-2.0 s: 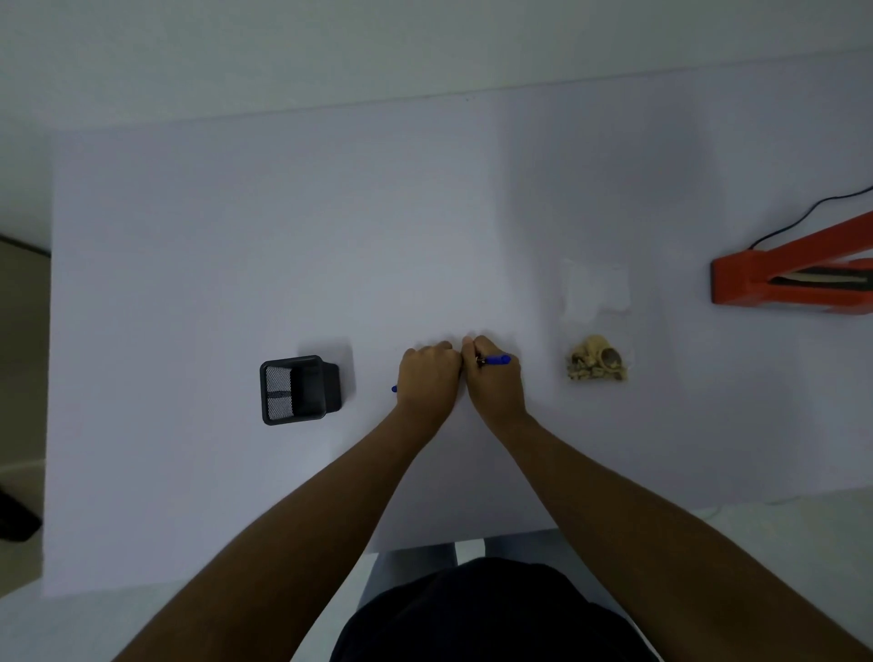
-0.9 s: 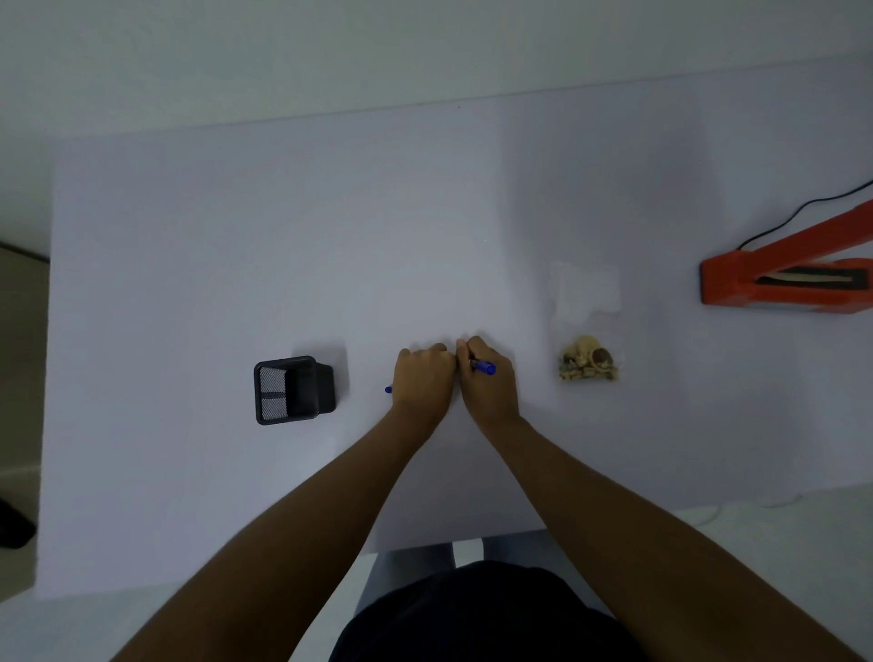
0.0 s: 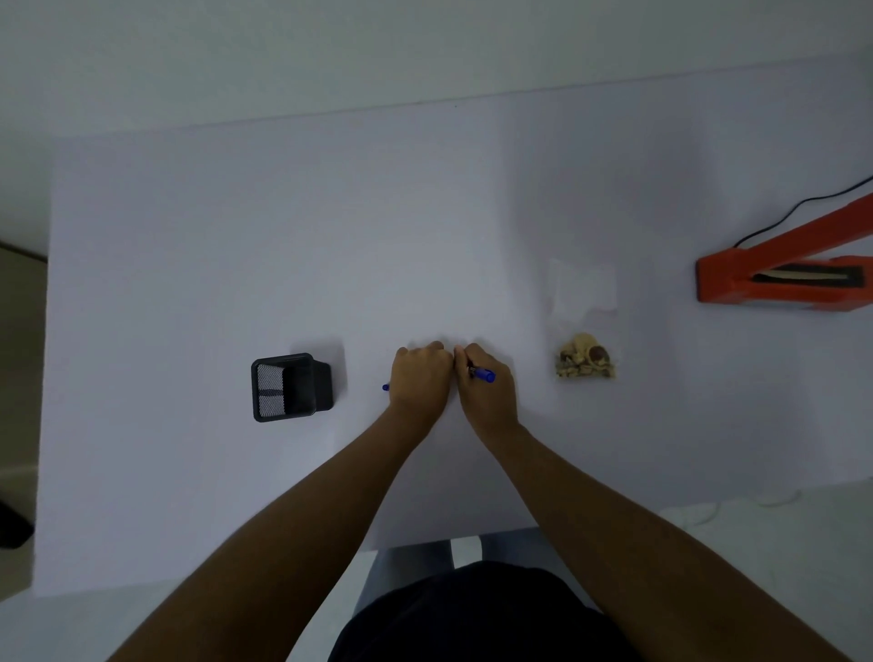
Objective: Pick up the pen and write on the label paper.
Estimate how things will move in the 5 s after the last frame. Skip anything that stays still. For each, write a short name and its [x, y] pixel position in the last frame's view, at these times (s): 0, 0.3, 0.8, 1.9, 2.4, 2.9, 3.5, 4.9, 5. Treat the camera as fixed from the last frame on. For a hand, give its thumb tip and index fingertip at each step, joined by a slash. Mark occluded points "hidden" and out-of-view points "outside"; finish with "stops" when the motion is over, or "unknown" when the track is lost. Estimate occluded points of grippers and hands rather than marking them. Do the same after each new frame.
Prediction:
blue marker pen: [476, 371] [475, 371] [477, 370] [475, 370] [476, 366] [474, 365] [478, 369] [308, 394] [299, 422]
small blue pen cap: [386, 386] [385, 387] [386, 386] [385, 387] [385, 387] [385, 387] hidden [175, 429] [165, 445]
left hand: [437, 363]/[440, 376] [436, 362]/[439, 375] [437, 364]/[440, 376] [436, 364]/[440, 378] [435, 365]/[440, 379] [435, 365]/[439, 379] [434, 375]/[424, 365] [131, 424]/[211, 409] [128, 431]/[209, 427]
right hand: [463, 352]/[465, 377] [462, 350]/[465, 375] [465, 351]/[466, 375] [464, 351]/[464, 376] [468, 352]/[467, 375] [469, 355]/[467, 375] [462, 348]/[463, 371] [195, 346]/[229, 420] [171, 371]/[207, 443]

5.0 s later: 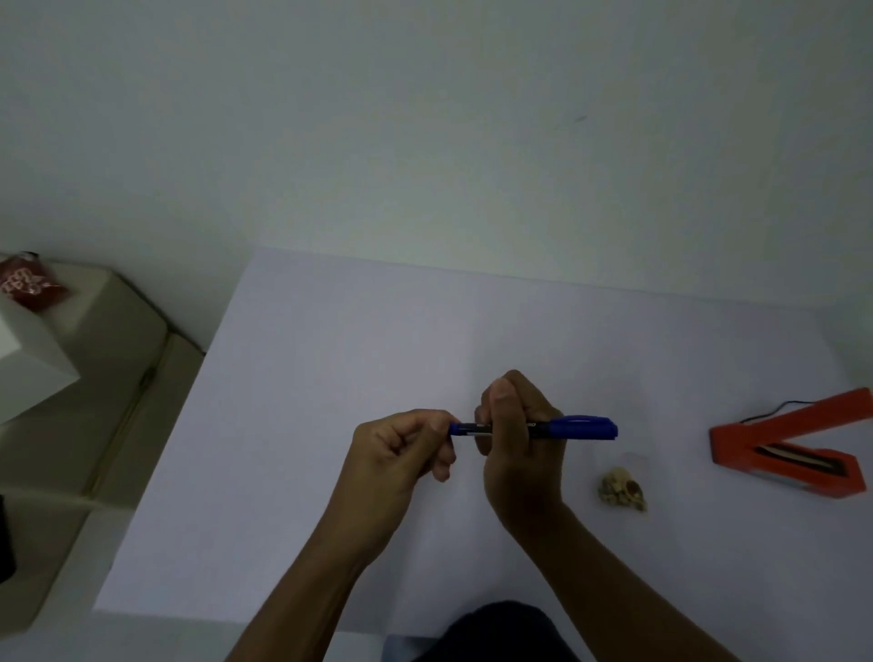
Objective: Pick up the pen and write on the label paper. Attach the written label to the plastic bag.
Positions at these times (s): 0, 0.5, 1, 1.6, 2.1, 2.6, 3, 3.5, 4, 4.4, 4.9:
blue marker pen: [533, 429] [387, 402] [378, 453] [394, 372] [409, 322] stops
small blue pen cap: [453, 429] [343, 393] [367, 373] [385, 357] [401, 307] stops
black mesh pen holder: [391, 454] [391, 454] [389, 454] [406, 380] [419, 331] stops
small white label: hidden [520, 469] [520, 469] [520, 469] [520, 469] [520, 469] [522, 469] [524, 468] [527, 468] [521, 451] [591, 446]
left hand: [438, 417]/[463, 429] [334, 379]/[335, 403] [357, 431]/[347, 441] [387, 369]/[387, 372] [399, 326]/[403, 325] [467, 370]/[459, 364] [536, 466]/[523, 473] [529, 470]/[526, 478] [516, 461]/[515, 474] [518, 445]/[520, 447] [577, 459]/[581, 449]
right hand: [493, 386]/[494, 426] [432, 396]/[431, 405] [413, 445]/[417, 444] [425, 384]/[423, 379] [439, 331]/[435, 324] [497, 376]/[490, 364] [558, 481]/[548, 465] [557, 488]/[545, 467] [545, 481]/[536, 460] [535, 465]/[526, 455] [593, 457]/[584, 452]

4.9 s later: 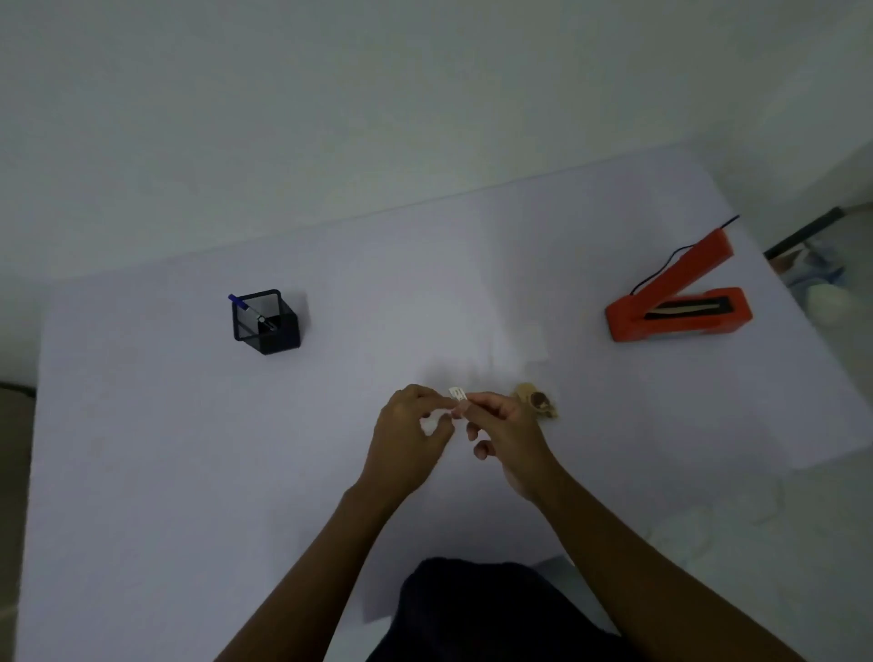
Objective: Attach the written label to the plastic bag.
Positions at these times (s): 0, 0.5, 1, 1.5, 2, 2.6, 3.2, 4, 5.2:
small white label: [458, 394] [535, 369] [528, 372] [525, 370] [524, 366] [521, 369] stops
left hand: [447, 413]/[450, 400] [517, 367]/[525, 369] [522, 373]/[523, 373] [519, 367]/[521, 377] [519, 366]/[519, 378] [513, 365]/[502, 376] [514, 365]/[500, 374] [504, 367]/[493, 377] [506, 398]/[494, 396]
right hand: [462, 406]/[453, 402] [548, 372]/[541, 364] [536, 373]/[533, 375] [529, 369]/[532, 375] [529, 369]/[540, 379] [529, 365]/[546, 367] [527, 363]/[544, 362] [536, 362]/[542, 363] [549, 397]/[553, 383]

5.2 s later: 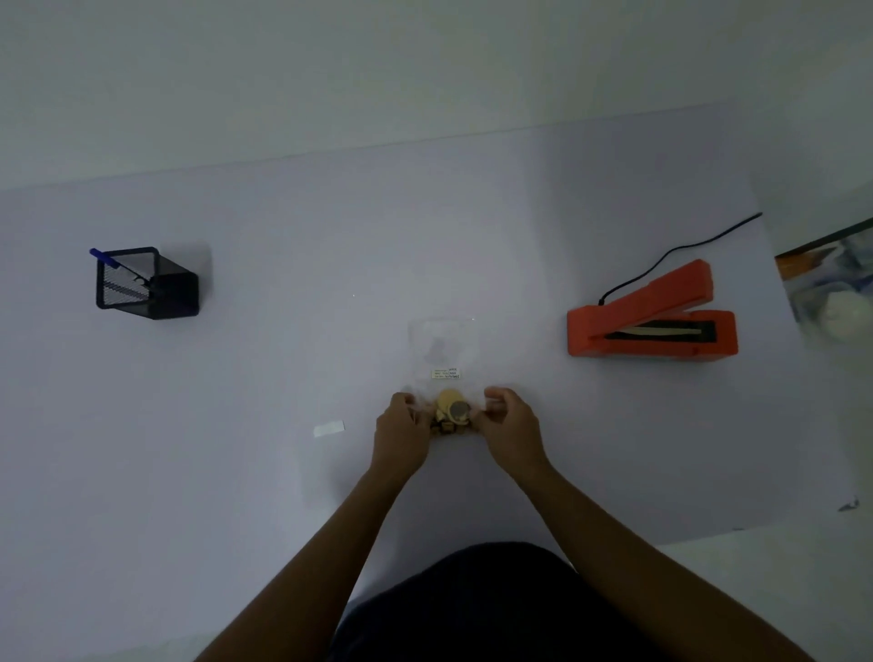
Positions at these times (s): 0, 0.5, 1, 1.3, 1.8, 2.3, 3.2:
small white label: [445, 373] [398, 245] [387, 235] stops
clear plastic bag of wooden pieces: [447, 393] [401, 269] [394, 257] stops
orange heat sealer: [651, 326] [651, 326] [651, 326] [651, 326] [651, 326] [661, 325] [635, 203]
left hand: [425, 406]/[414, 400] [377, 281]/[360, 275] [380, 268]/[362, 271] [398, 276]/[376, 275] [579, 333]/[556, 332] [651, 309]/[606, 318] [643, 175]/[577, 203]
right hand: [473, 412]/[485, 394] [422, 289]/[435, 269] [419, 274]/[429, 256] [429, 280]/[439, 261] [603, 388]/[603, 381] [729, 351]/[731, 344] [698, 226]/[683, 222]

